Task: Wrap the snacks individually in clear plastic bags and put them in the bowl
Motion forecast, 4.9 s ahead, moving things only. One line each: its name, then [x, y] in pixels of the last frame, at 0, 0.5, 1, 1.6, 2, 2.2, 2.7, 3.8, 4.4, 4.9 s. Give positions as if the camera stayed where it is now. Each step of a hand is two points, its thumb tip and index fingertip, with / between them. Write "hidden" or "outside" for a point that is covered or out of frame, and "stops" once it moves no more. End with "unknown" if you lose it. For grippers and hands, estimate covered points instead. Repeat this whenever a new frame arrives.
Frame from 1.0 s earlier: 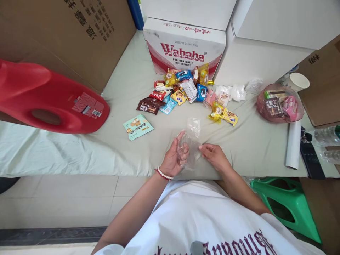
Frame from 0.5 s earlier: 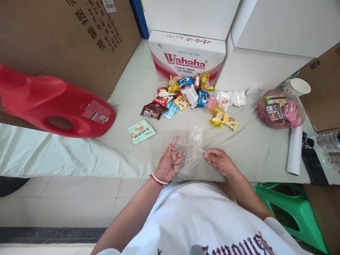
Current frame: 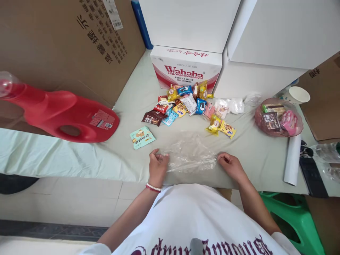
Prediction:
clear plastic bag: [190, 154] [202, 155] [200, 155] [194, 150] [200, 157] [192, 160] stops
dark brown snack packet: [152, 118] [152, 118] [152, 118] [152, 118] [152, 118] [152, 118] [152, 119] [186, 146] [193, 156] [194, 155]
left hand: [168, 153]/[159, 148] [191, 155]/[197, 148] [187, 150]/[182, 137] [179, 146]/[174, 134] [182, 150]/[176, 136] [182, 151]/[176, 137] [180, 150]/[176, 137] [178, 149]/[176, 136] [175, 148]/[171, 135] [172, 162]/[178, 152]
right hand: [218, 158]/[218, 161] [222, 160]/[223, 163] [229, 159]/[225, 159] [214, 149]/[219, 138] [229, 157]/[233, 155] [202, 132]/[203, 131] [158, 123]/[161, 116] [191, 153]/[187, 144] [201, 159]/[195, 151] [204, 159]/[196, 147]

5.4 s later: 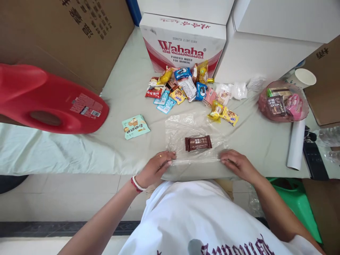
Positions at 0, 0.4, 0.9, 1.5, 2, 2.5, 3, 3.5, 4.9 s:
clear plastic bag: [194, 143] [189, 135] [195, 131] [194, 137] [199, 143] [203, 140] [206, 143] [196, 141] hidden
dark brown snack packet: [198, 143] [198, 143] [200, 143] [197, 143] [194, 144] [198, 141] [205, 142] [196, 141] hidden
left hand: [169, 163]/[174, 164] [153, 131]/[148, 126] [188, 149]/[197, 144] [180, 136]/[173, 125] [178, 137]/[180, 140] [192, 142]/[195, 141] [199, 141]/[197, 137] [195, 140]/[194, 140] [163, 156]/[162, 156]
right hand: [224, 161]/[220, 163] [214, 132]/[212, 134] [191, 119]/[192, 107] [194, 134]/[190, 134] [200, 151]/[188, 149] [198, 152]/[190, 149] [214, 141]/[214, 141] [201, 145]/[193, 139] unknown

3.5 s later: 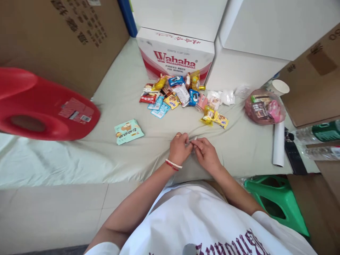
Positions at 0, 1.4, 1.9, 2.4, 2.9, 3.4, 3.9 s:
clear plastic bag: [191, 143] hidden [269, 107] stops
dark brown snack packet: [191, 143] hidden [269, 107] stops
clear plastic bag: hidden hidden [233, 97] [234, 98] [198, 149] [198, 148] [199, 150]
left hand: [190, 143]/[189, 143] [158, 160]/[157, 160] [155, 162]/[157, 161] [154, 163]/[157, 163] [196, 149]/[195, 152] [199, 154]/[197, 157] [185, 146]/[187, 150]

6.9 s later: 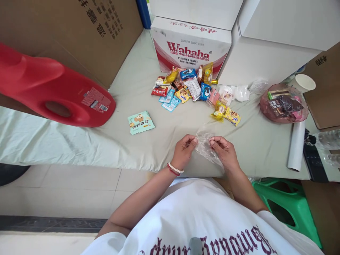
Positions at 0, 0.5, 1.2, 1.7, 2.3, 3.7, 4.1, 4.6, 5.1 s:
clear plastic bag: [206, 147] [206, 137] [198, 142] [191, 147] [193, 145] [190, 133] [195, 142] [195, 142] [188, 143]
white snack packet: [193, 88] [193, 88] [193, 88] [193, 88] [193, 88] [193, 88] [193, 88] [193, 101] [190, 138]
left hand: [198, 139]/[197, 144] [191, 140]/[191, 142] [178, 136]/[174, 140] [165, 135]/[169, 138] [171, 134]/[176, 144] [184, 140]/[181, 126] [184, 151]/[178, 133] [183, 157]/[175, 134] [171, 157]/[176, 145]
right hand: [210, 142]/[209, 141] [221, 141]/[219, 142] [212, 144]/[214, 143] [217, 149]/[216, 148] [211, 131]/[212, 134] [202, 135]/[202, 125] [206, 103]/[207, 98] [191, 111]/[193, 97] [202, 155]/[200, 146]

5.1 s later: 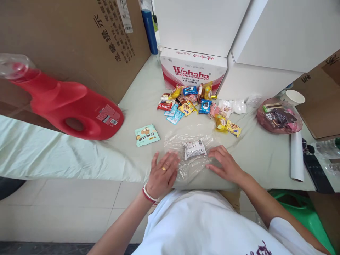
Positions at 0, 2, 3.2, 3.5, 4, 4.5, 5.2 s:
clear plastic bag: [192, 154] [186, 150] [191, 143] [192, 143] [236, 123] [272, 106] [271, 107]
white snack packet: [194, 149] [187, 150] [191, 143] [192, 143] [237, 122] [272, 106] [271, 107]
left hand: [177, 169]/[182, 156] [162, 139]/[166, 136] [193, 147]/[188, 139] [195, 145]/[191, 139] [173, 161]/[170, 157] [172, 165]/[172, 161] [171, 168]/[175, 163]
right hand: [207, 166]/[204, 157] [198, 154]/[186, 154] [199, 147]/[192, 143] [192, 153]/[191, 140] unknown

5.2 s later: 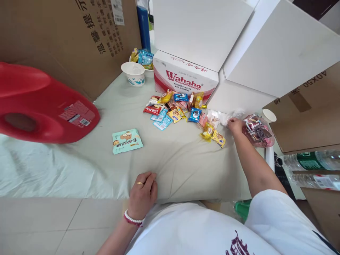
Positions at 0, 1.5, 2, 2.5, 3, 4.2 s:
clear plastic bag: hidden [193, 155] [199, 157] [199, 158] [199, 160] [191, 169]
left hand: [153, 180]/[158, 174] [181, 160]/[178, 164] [191, 168]/[191, 170] [188, 163]/[185, 164] [191, 175]/[186, 177] [183, 163]/[189, 170]

